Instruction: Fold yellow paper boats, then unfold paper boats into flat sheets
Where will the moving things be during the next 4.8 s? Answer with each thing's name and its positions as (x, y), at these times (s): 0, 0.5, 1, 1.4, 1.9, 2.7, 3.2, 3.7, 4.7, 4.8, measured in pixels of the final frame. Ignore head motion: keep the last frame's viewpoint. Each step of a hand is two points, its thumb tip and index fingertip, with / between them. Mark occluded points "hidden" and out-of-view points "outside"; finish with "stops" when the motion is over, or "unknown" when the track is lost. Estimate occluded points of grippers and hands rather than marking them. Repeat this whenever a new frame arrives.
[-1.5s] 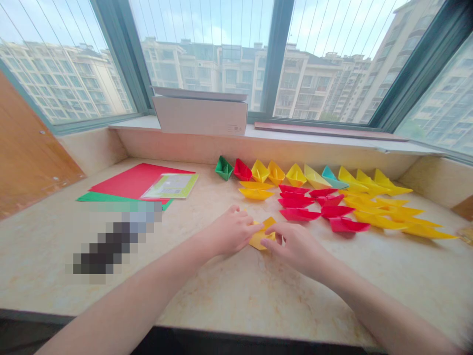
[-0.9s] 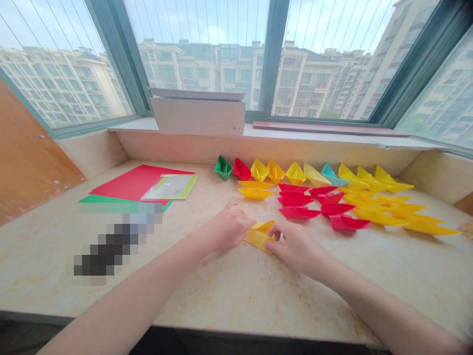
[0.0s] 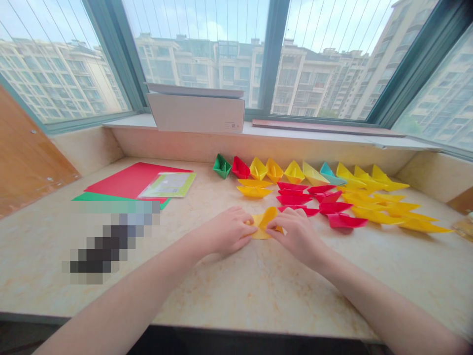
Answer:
partly folded yellow paper: (262, 225) (261, 223) (261, 223) (263, 226) (262, 226) (263, 226) (265, 230) (267, 234) (267, 243) (267, 243)
left hand: (253, 239)/(252, 239) (253, 239)/(255, 237) (252, 239)/(259, 237) (254, 239)/(262, 236) (255, 241)/(258, 237) (253, 240)/(254, 240) unknown
right hand: (269, 229)/(269, 234) (264, 241)/(262, 245) (261, 243)/(255, 243) (274, 241)/(266, 239) (268, 243)/(268, 251) (268, 245)/(270, 253) (276, 220)/(267, 218) (279, 229)/(273, 224) (278, 230)/(280, 238) (278, 230)/(281, 238)

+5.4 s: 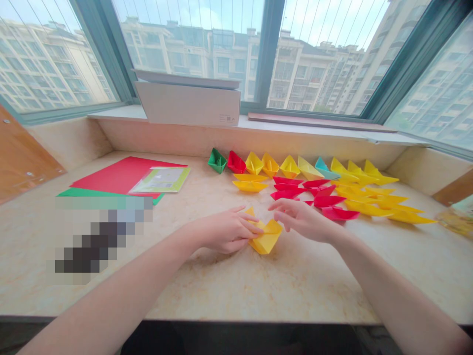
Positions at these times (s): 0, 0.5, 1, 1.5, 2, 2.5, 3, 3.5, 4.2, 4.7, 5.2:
partly folded yellow paper: (264, 235) (260, 237) (254, 234) (255, 236) (256, 234) (257, 236) (257, 236) (253, 238) (258, 237) (257, 235) (262, 235)
left hand: (246, 242)/(260, 251) (244, 240)/(261, 251) (243, 239)/(263, 252) (241, 240)/(259, 253) (241, 240)/(254, 256) (241, 240)/(254, 254) (244, 241)/(261, 253) (242, 240)/(254, 254) (249, 253)/(258, 254) (251, 254)/(262, 236) (248, 195)/(253, 194)
right hand: (274, 217)/(268, 215) (269, 262)/(257, 255) (262, 254)/(253, 258) (265, 253)/(262, 252) (262, 254)/(255, 251) (269, 246)/(263, 242) (272, 260)/(263, 251) (259, 246)/(254, 246) (265, 231)/(263, 217) (265, 229)/(263, 205) (273, 221)/(265, 204)

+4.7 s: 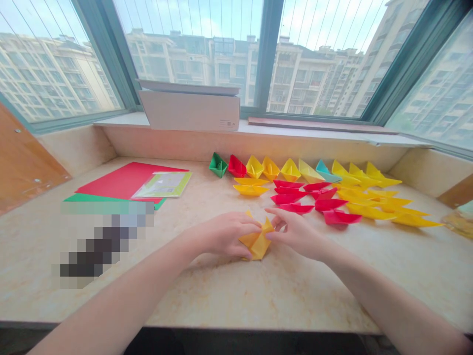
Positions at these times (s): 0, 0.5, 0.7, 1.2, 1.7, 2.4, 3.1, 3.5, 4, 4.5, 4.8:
partly folded yellow paper: (258, 240) (263, 240) (263, 248) (263, 254) (263, 255) (265, 257) (266, 248) (263, 244) stops
left hand: (252, 259)/(264, 241) (248, 200)/(254, 198) (264, 235)/(271, 236) (262, 238)/(255, 247) (256, 240)/(261, 246) (257, 241)/(271, 237) (267, 227)/(272, 230) (265, 218)/(264, 229) (264, 216)/(266, 229) (263, 216)/(263, 231) (262, 214)/(265, 227)
right hand: (267, 233)/(264, 209) (274, 225)/(266, 208) (272, 232)/(262, 212) (267, 242)/(256, 213) (266, 243)/(257, 208) (266, 244)/(256, 207) (272, 232)/(263, 205) (269, 231)/(262, 208) (268, 230)/(261, 207) (269, 231)/(262, 206) (267, 219)/(260, 221)

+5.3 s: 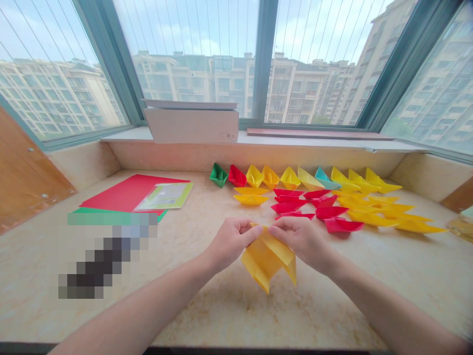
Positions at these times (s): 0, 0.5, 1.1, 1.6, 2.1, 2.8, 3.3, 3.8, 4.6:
partly folded yellow paper: (268, 256) (267, 258) (267, 256) (265, 247) (271, 252) (273, 248) (271, 251) (272, 253) (270, 255)
left hand: (266, 229)/(266, 238) (267, 236)/(266, 238) (264, 230)/(265, 235) (258, 224)/(255, 232) (275, 245)/(274, 249) (271, 229)/(277, 243) (273, 235)/(271, 246) (273, 239)/(272, 247) (272, 233)/(269, 246)
right hand: (269, 230)/(269, 239) (267, 237)/(266, 243) (267, 234)/(267, 243) (271, 234)/(271, 238) (273, 225)/(269, 213) (272, 224)/(268, 230) (272, 224)/(265, 227) (272, 223)/(268, 229) (272, 224)/(269, 231)

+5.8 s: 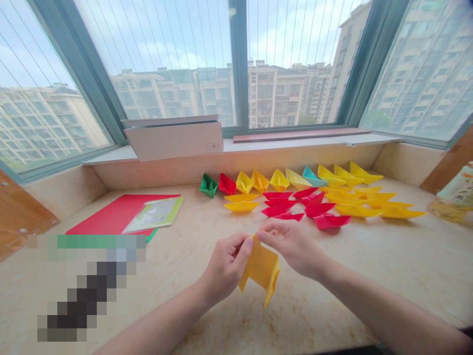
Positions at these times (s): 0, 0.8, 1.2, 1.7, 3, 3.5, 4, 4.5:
partly folded yellow paper: (261, 266) (260, 260) (257, 254) (259, 259) (248, 259) (249, 256) (250, 236) (257, 232)
left hand: (256, 240)/(259, 254) (251, 235)/(249, 252) (250, 231)/(248, 247) (254, 234)/(252, 245) (240, 239)/(238, 239) (234, 235)/(235, 241) unknown
right hand: (256, 235)/(257, 242) (257, 229)/(258, 239) (254, 226)/(257, 235) (257, 230)/(257, 236) (268, 256)/(257, 241) (270, 255)/(255, 239) (267, 232)/(260, 234) (270, 221)/(264, 219)

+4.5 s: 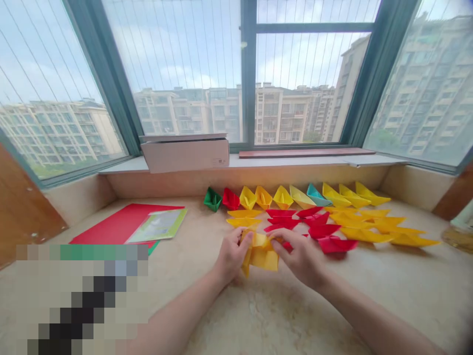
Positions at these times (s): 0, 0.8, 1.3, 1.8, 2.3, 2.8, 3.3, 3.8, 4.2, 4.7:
partly folded yellow paper: (259, 251) (264, 255) (269, 261) (266, 255) (268, 257) (269, 257) (269, 261) (260, 251) (265, 264) (265, 264)
left hand: (255, 233)/(255, 235) (263, 243)/(262, 243) (269, 252)/(269, 249) (267, 249)/(265, 245) (268, 250)/(265, 241) (269, 252)/(267, 245) (270, 251)/(271, 249) (264, 240)/(264, 243) (275, 255)/(273, 251) (271, 253)/(270, 252)
right hand: (273, 240)/(267, 237) (276, 251)/(265, 250) (276, 245)/(270, 243) (277, 249)/(265, 244) (275, 250)/(268, 250) (272, 243)/(269, 238) (270, 243)/(269, 244) (275, 233)/(264, 242) (266, 250)/(262, 233) (269, 248)/(263, 237)

